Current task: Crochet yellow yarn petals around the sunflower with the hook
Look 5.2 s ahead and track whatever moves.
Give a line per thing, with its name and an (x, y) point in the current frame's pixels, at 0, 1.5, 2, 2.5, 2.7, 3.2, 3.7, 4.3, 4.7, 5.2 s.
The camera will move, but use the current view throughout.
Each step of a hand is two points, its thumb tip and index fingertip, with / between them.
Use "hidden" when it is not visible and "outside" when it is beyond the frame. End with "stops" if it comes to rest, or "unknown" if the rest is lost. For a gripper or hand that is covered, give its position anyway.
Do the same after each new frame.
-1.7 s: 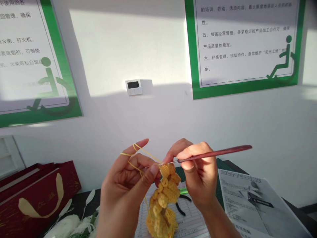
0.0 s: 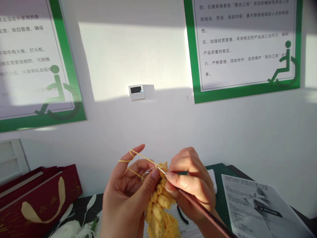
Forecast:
crochet hook with dark red handle: (195, 203) (181, 154) (177, 155) (180, 157) (181, 158) (202, 188) (181, 157) (183, 155) (195, 156) (206, 165)
yellow crocheted sunflower: (160, 202) (159, 201) (161, 201) (161, 201) (162, 201) (167, 209) (160, 210) (162, 197) (161, 204) (164, 204)
left hand: (162, 168)/(143, 147) (158, 168)/(142, 148) (157, 165)/(144, 147) (157, 164)/(144, 147) (156, 165)/(144, 149) (166, 176)/(158, 153) (165, 175)/(158, 168) (167, 172)/(156, 155) (167, 173)/(155, 157) (165, 172)/(153, 154)
right hand: (171, 181)/(166, 181) (176, 150)/(174, 162) (171, 150)/(174, 163) (170, 151)/(173, 164) (168, 155)/(171, 165) (176, 179)/(174, 186) (179, 151)/(177, 165) (178, 157)/(177, 160) (186, 160)/(184, 162) (187, 166)/(186, 168)

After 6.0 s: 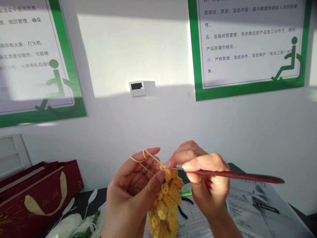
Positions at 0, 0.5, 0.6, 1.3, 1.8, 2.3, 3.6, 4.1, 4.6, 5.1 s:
crochet hook with dark red handle: (220, 174) (226, 195) (225, 195) (193, 153) (199, 158) (200, 210) (201, 183) (198, 187) (202, 200) (207, 180)
yellow crocheted sunflower: (165, 201) (166, 201) (166, 201) (170, 204) (170, 204) (166, 206) (161, 200) (166, 205) (158, 192) (156, 192)
left hand: (167, 167)/(155, 150) (166, 170)/(154, 151) (166, 171)/(154, 151) (171, 172)/(155, 156) (168, 172)/(153, 158) (172, 167)/(156, 151) (171, 167)/(156, 150) (169, 164)/(153, 147) (160, 162)/(148, 150) (160, 165)/(155, 159)
right hand: (189, 172)/(187, 174) (184, 181)/(182, 184) (184, 184)/(182, 184) (194, 156)/(188, 161) (190, 162)/(187, 164) (175, 178)/(170, 173) (168, 171)/(168, 172) (173, 172)/(174, 176) (177, 172)/(170, 175) (174, 170)/(171, 174)

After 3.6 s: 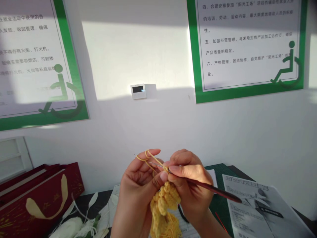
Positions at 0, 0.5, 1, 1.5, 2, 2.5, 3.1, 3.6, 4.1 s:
crochet hook with dark red handle: (203, 185) (200, 189) (204, 201) (208, 182) (207, 176) (198, 186) (199, 161) (175, 155) (188, 158)
yellow crocheted sunflower: (164, 202) (169, 206) (161, 193) (159, 194) (158, 195) (157, 197) (154, 200) (156, 207) (163, 200)
left hand: (174, 169)/(159, 152) (172, 167)/(155, 150) (162, 164)/(151, 153) (162, 167)/(157, 161) (162, 165)/(152, 154) (153, 164)/(135, 149) (157, 169)/(149, 161) (165, 173)/(156, 157) (164, 169)/(152, 150)
right hand: (171, 173)/(171, 174) (175, 174)/(176, 178) (179, 174)/(172, 177) (176, 172)/(173, 175) (175, 169)/(177, 172) (168, 178)/(162, 183) (181, 165)/(172, 174) (174, 150)/(170, 161) (171, 161)/(176, 162)

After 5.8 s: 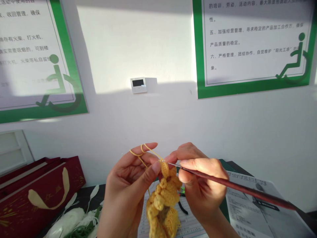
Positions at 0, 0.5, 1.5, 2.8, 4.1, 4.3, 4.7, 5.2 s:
crochet hook with dark red handle: (223, 182) (224, 183) (225, 198) (220, 191) (191, 197) (195, 200) (203, 153) (177, 151)
yellow crocheted sunflower: (164, 196) (165, 197) (164, 197) (168, 201) (163, 199) (158, 192) (158, 197) (154, 200)
left hand: (161, 161)/(152, 146) (163, 162)/(153, 145) (163, 161)/(151, 145) (173, 167)/(151, 147) (165, 159)/(149, 141) (159, 159)/(149, 145) (164, 161)/(154, 147) (166, 161)/(156, 152)
right hand: (182, 173)/(182, 172) (182, 175)/(184, 174) (183, 181)/(184, 172) (183, 180)/(184, 177) (172, 171)/(169, 176) (172, 172)/(168, 175) (182, 154)/(183, 163) (173, 145)/(179, 161)

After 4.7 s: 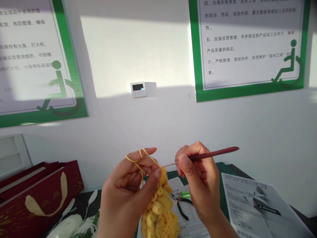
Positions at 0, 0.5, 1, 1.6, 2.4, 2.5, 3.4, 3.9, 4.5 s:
crochet hook with dark red handle: (201, 157) (176, 155) (197, 168) (193, 152) (183, 156) (185, 157) (189, 164) (181, 153) (195, 154)
yellow crocheted sunflower: (158, 201) (154, 204) (165, 202) (164, 212) (167, 204) (165, 202) (169, 209) (162, 209) (164, 212)
left hand: (163, 166)/(154, 151) (165, 166)/(156, 157) (173, 167)/(158, 149) (174, 180)/(167, 157) (171, 170)/(154, 167) (168, 167)/(148, 152) (175, 178)/(146, 136) (170, 179)/(150, 137) (171, 184)/(162, 143)
right hand: (181, 159)/(182, 167) (172, 149)/(178, 165) (172, 166)/(178, 170) (191, 154)/(186, 160) (170, 157)/(171, 160) (169, 159)/(171, 162) (176, 174)/(175, 173) (177, 151)/(179, 162) (188, 156)/(185, 163)

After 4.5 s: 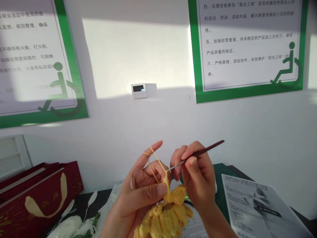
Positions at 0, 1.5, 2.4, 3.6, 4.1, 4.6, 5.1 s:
crochet hook with dark red handle: (195, 155) (193, 149) (202, 160) (201, 156) (182, 152) (185, 153) (190, 152)
yellow crocheted sunflower: (164, 212) (163, 208) (164, 204) (157, 201) (157, 201) (163, 202) (168, 197)
left hand: (171, 184)/(163, 144) (171, 174)/(156, 147) (170, 171)/(152, 147) (166, 170)/(150, 145) (165, 169)/(153, 145) (168, 167)/(153, 144) (171, 168)/(163, 153)
right hand: (188, 156)/(185, 163) (189, 152)/(186, 156) (185, 163)/(182, 164) (190, 157)/(187, 162) (178, 146)/(177, 161) (175, 147)/(183, 160) (180, 146)/(189, 159)

